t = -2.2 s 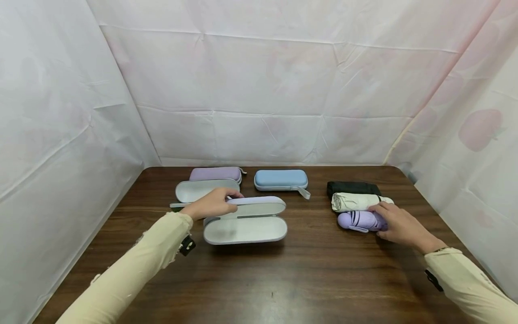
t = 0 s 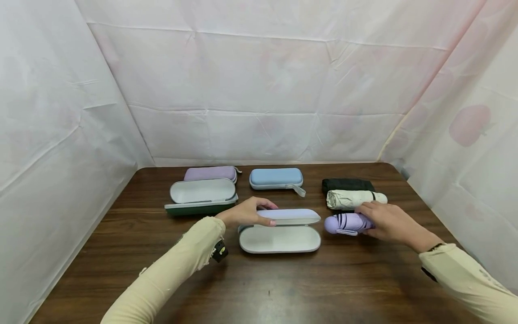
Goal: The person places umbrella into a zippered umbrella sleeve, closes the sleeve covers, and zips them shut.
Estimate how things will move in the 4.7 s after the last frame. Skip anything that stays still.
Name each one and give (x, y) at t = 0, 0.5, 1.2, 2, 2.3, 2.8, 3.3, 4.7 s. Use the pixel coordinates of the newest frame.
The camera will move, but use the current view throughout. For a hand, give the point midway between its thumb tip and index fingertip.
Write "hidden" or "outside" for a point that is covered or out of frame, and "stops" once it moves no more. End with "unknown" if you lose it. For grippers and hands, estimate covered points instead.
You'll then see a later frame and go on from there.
lavender oval zippered umbrella case: (280, 232) (282, 233) (284, 233) (284, 234) (284, 234) (284, 235) (284, 236) (293, 243)
purple folded umbrella: (352, 224) (341, 231) (307, 240) (282, 243) (281, 242) (281, 243) (282, 244) hidden
left hand: (276, 218) (277, 219) (281, 220) (282, 221) (282, 222) (281, 222) (281, 223) (278, 251)
right hand: (361, 226) (348, 234) (316, 242) (290, 244) (289, 243) (287, 242) (293, 239) (310, 246)

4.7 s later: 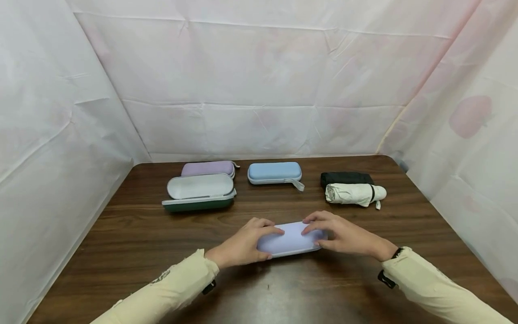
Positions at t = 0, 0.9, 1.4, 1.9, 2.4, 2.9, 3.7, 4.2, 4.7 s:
lavender oval zippered umbrella case: (292, 238) (293, 242) (293, 242) (292, 241) (291, 241) (291, 241) (293, 242) (291, 241) (283, 245)
left hand: (277, 247) (279, 247) (279, 248) (278, 248) (277, 246) (277, 246) (277, 246) (277, 245) (287, 239)
right hand: (309, 241) (304, 221) (311, 224) (313, 226) (322, 229) (330, 233) (336, 244) (332, 244) (315, 223)

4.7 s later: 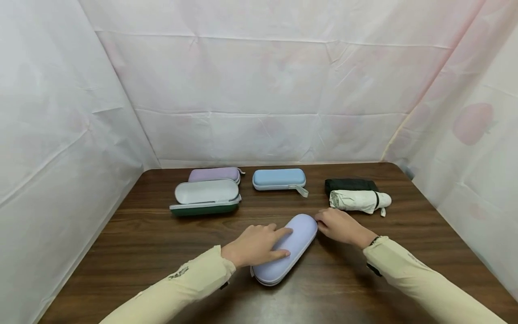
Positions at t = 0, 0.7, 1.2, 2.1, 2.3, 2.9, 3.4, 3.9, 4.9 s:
lavender oval zippered umbrella case: (286, 249) (286, 250) (286, 251) (288, 255) (288, 254) (293, 255) (299, 255) (298, 253) (285, 245)
left hand: (290, 243) (288, 245) (289, 234) (293, 251) (293, 251) (296, 248) (297, 252) (294, 252) (275, 237)
right hand: (319, 227) (322, 233) (323, 236) (313, 229) (314, 230) (314, 242) (313, 244) (313, 246) (326, 250)

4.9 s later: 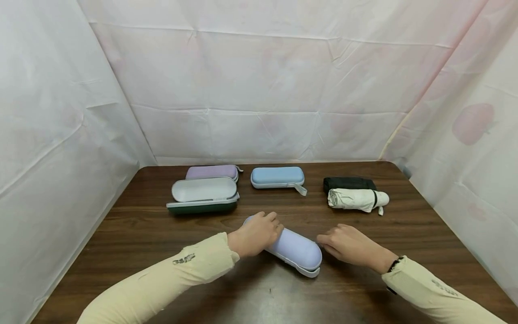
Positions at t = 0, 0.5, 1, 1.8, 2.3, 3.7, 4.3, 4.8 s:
lavender oval zippered umbrella case: (284, 244) (283, 242) (283, 241) (283, 242) (282, 241) (283, 232) (284, 206) (285, 194)
left hand: (274, 237) (271, 238) (271, 237) (270, 239) (270, 239) (249, 230) (254, 205) (255, 194)
right hand: (324, 249) (329, 251) (330, 254) (324, 265) (315, 266) (306, 235) (307, 206) (308, 194)

